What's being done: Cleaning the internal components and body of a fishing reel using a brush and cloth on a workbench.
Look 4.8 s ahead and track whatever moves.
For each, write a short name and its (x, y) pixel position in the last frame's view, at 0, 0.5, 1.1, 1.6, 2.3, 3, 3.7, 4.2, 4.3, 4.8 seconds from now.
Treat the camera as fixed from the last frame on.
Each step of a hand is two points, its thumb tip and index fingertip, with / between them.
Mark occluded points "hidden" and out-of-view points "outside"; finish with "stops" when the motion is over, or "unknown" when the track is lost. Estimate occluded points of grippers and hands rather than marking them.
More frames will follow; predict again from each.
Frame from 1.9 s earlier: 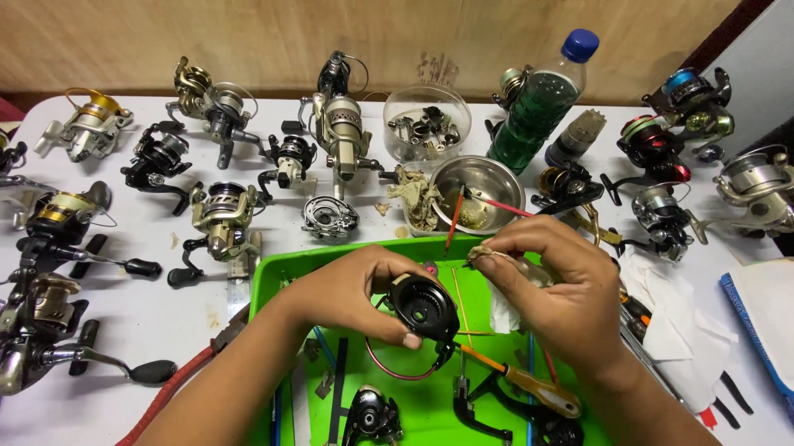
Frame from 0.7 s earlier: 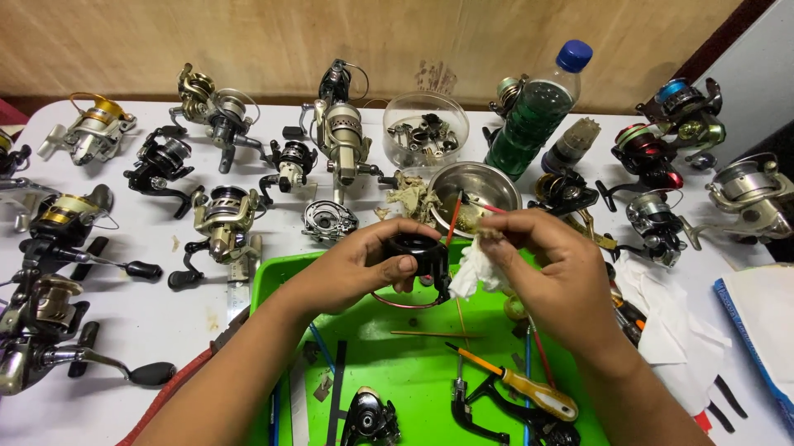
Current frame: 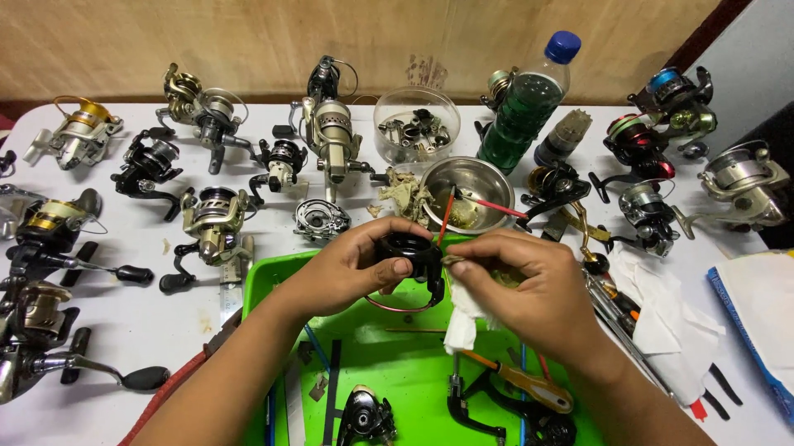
stained white tissue: (464, 310) (454, 316) (450, 316) (470, 308) (452, 308) (475, 288) (466, 311) (447, 337) (450, 334) (474, 305)
left hand: (408, 266)/(426, 240) (428, 283)/(430, 231) (428, 294)/(427, 235) (424, 292)/(432, 238) (422, 280)/(420, 225) (424, 283)/(419, 232) (414, 269)/(429, 240) stops
right hand: (455, 269)/(451, 253) (451, 276)/(448, 270) (457, 275)/(451, 269) (466, 269)/(466, 259) (450, 272)/(441, 259) (480, 248)/(476, 227) (461, 264)/(456, 256) (434, 307)/(428, 293) (441, 301)/(432, 285) (467, 264)/(461, 252)

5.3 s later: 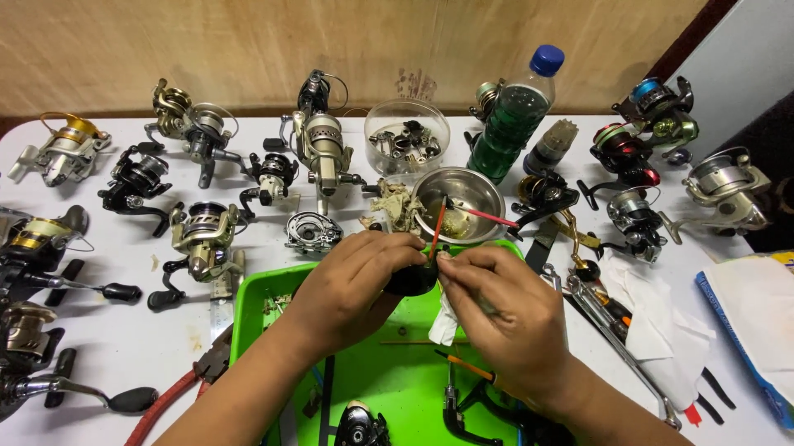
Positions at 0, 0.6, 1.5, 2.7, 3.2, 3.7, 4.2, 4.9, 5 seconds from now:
black reel rotor with pink bail wire: (411, 278) (409, 275) (399, 258) (403, 243) (402, 244) (405, 253) (406, 254) (414, 240) (417, 245)
stained white tissue: (444, 322) (470, 314) (477, 298) (464, 297) (477, 279) (455, 301) (444, 323) (459, 311) (457, 311)
left hand: (400, 275)/(418, 257) (397, 265)/(412, 270) (411, 279)/(404, 241) (390, 240)/(393, 212) (404, 276)/(400, 198) (421, 295)/(408, 244) (428, 296)/(407, 249) (422, 277)/(414, 211) (423, 280)/(421, 226)
right hand: (442, 278)/(439, 261) (458, 272)/(448, 256) (471, 251)/(465, 243) (450, 260)/(441, 246) (467, 247)/(464, 230) (445, 274)/(442, 262) (434, 290)/(430, 272) (442, 274)/(433, 264) (433, 280)/(423, 266)

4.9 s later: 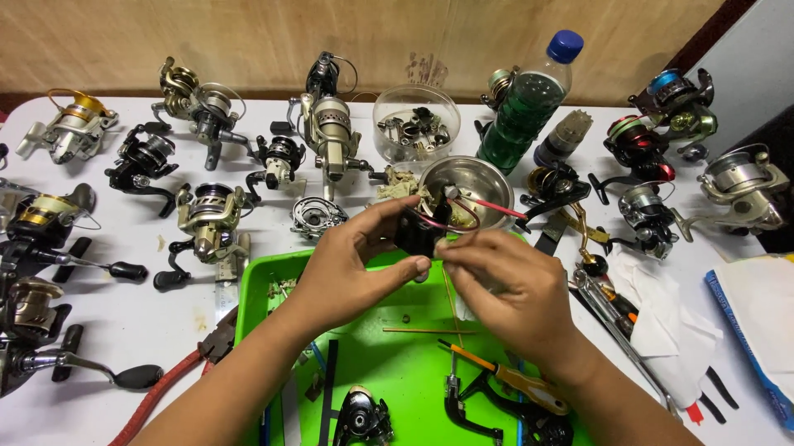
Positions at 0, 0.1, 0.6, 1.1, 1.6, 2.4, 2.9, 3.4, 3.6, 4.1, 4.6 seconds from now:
black reel rotor with pink bail wire: (421, 228) (424, 234) (419, 229) (423, 239) (421, 255) (426, 277) (420, 269) (394, 230) (395, 224) (405, 242) (406, 238)
stained white tissue: (464, 301) (462, 301) (455, 302) (455, 294) (480, 295) (478, 276) (465, 283) (524, 273) (499, 262) (433, 268) (419, 261)
left hand: (427, 266)/(422, 199) (428, 269)/(428, 214) (427, 262)/(422, 216) (431, 266)/(423, 222) (434, 268)/(427, 242) (433, 298)/(431, 267) (428, 290)/(428, 256) (395, 213)/(370, 205) (385, 205)/(394, 196) (403, 226)/(402, 218) (399, 215)/(399, 217)
right hand: (448, 264)/(439, 253) (439, 270)/(429, 254) (446, 257)/(438, 253) (447, 256)/(440, 242) (458, 258)/(447, 249) (459, 276)/(453, 266) (452, 285)/(448, 286) (502, 249)/(490, 233) (469, 263)/(463, 242) (436, 275)/(433, 268) (427, 272)/(423, 260)

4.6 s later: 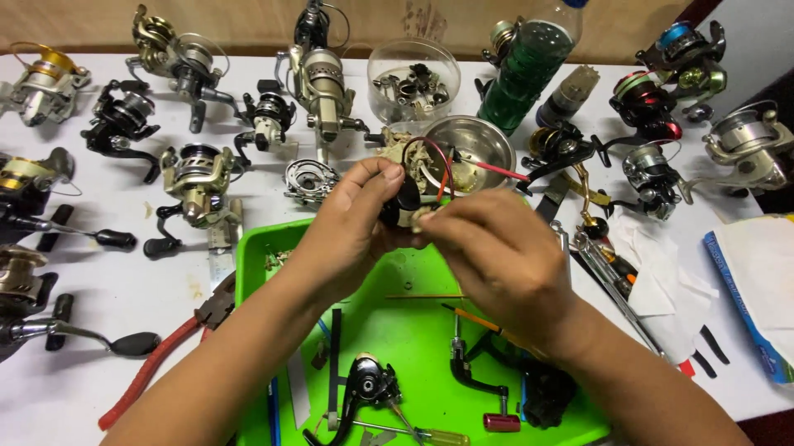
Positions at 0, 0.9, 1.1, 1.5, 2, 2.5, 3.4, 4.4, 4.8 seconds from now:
black reel rotor with pink bail wire: (407, 198) (401, 155) (384, 127) (342, 175) (324, 218) (368, 263) (388, 283) (389, 279) (386, 268)
stained white tissue: (422, 219) (456, 199) (483, 202) (501, 227) (511, 283) (498, 265) (373, 249) (417, 262) (419, 230)
left hand: (399, 174)/(399, 176) (392, 135)/(383, 130) (388, 118)/(364, 81) (373, 206)/(346, 124) (340, 240)/(324, 197) (384, 302)/(381, 234) (388, 322)/(370, 238) (394, 309)/(388, 253) (382, 300)/(386, 257)
right hand: (431, 230)/(426, 218) (431, 178)/(438, 167) (449, 161)/(460, 152) (509, 237)/(492, 223) (500, 259)/(482, 244) (497, 233)/(489, 224) (407, 278)/(388, 263) (415, 263)/(410, 250) (433, 231)/(418, 211)

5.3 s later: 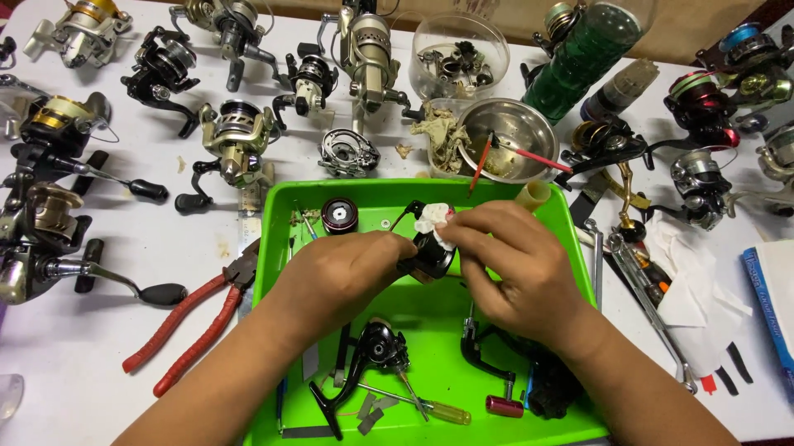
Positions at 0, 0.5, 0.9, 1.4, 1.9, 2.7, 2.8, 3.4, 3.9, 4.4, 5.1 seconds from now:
black reel rotor with pink bail wire: (428, 254) (428, 259) (429, 257) (418, 252) (397, 234) (389, 225) (387, 223) (385, 214) (395, 173) (406, 163) (392, 213)
stained white tissue: (434, 219) (435, 218) (433, 212) (450, 292) (464, 201) (413, 225) (410, 228) (413, 217) (432, 192) (457, 189) (689, 234)
left hand: (405, 262)/(404, 253) (406, 264)/(402, 258) (410, 270)/(400, 255) (439, 307)/(423, 210) (424, 278)/(398, 200) (429, 258)/(400, 208) (421, 247)/(393, 202) (415, 228)/(390, 195) (434, 170)/(408, 160) (439, 167)/(409, 142) (391, 227)/(369, 167)
right hand: (464, 245)/(444, 233) (465, 253)/(441, 238) (454, 248)/(442, 231) (436, 247)/(442, 249) (482, 211)/(475, 189) (424, 274)/(430, 265) (418, 280)/(426, 274) (408, 277)/(404, 264) (400, 247)/(395, 223) (430, 233)/(417, 224) (718, 231)/(733, 203)

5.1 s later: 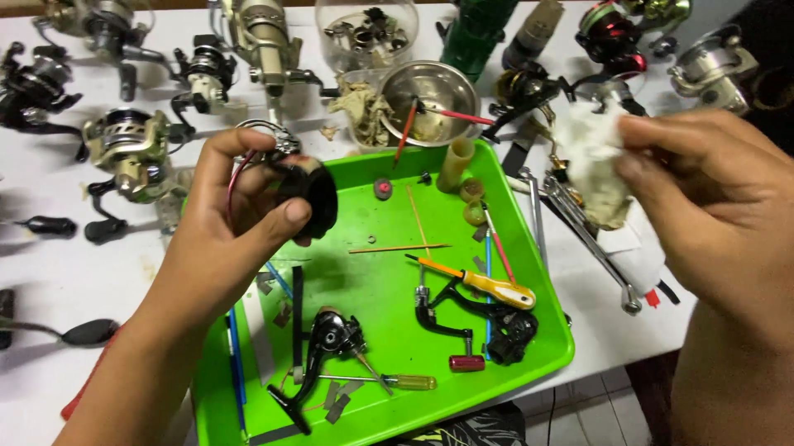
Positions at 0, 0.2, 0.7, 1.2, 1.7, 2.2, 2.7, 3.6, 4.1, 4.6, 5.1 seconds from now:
black reel rotor with pink bail wire: (301, 196) (312, 210) (284, 206) (263, 217) (254, 216) (366, 227) (451, 247) (376, 273) (256, 276) (236, 268) hidden
stained white tissue: (593, 161) (610, 204) (542, 211) hidden hidden hidden hidden (505, 205) stops
black reel body with shaft: (334, 334) (334, 334) (334, 334) (334, 334) (334, 334) (334, 334) (337, 337) (175, 183) (76, 174) (136, 188) (291, 241)
left hand: (299, 210)/(269, 153) (308, 222)/(277, 142) (266, 223)/(265, 137) (247, 230)/(242, 127) (283, 248)/(222, 173) (201, 247)/(247, 238) (320, 371)/(354, 306) (195, 211)/(171, 155) (58, 170)/(39, 137) (155, 207)/(143, 139) (322, 270)/(303, 217)
right hand: (620, 153)/(628, 123) (627, 213)/(638, 179) (552, 213)/(545, 203) (474, 223)/(469, 194) (259, 231)/(258, 183) (384, 235)/(380, 204) (476, 261)/(485, 239) (399, 284)/(403, 254) (279, 278)/(273, 251) (283, 270)/(255, 233) (350, 266)/(379, 268)

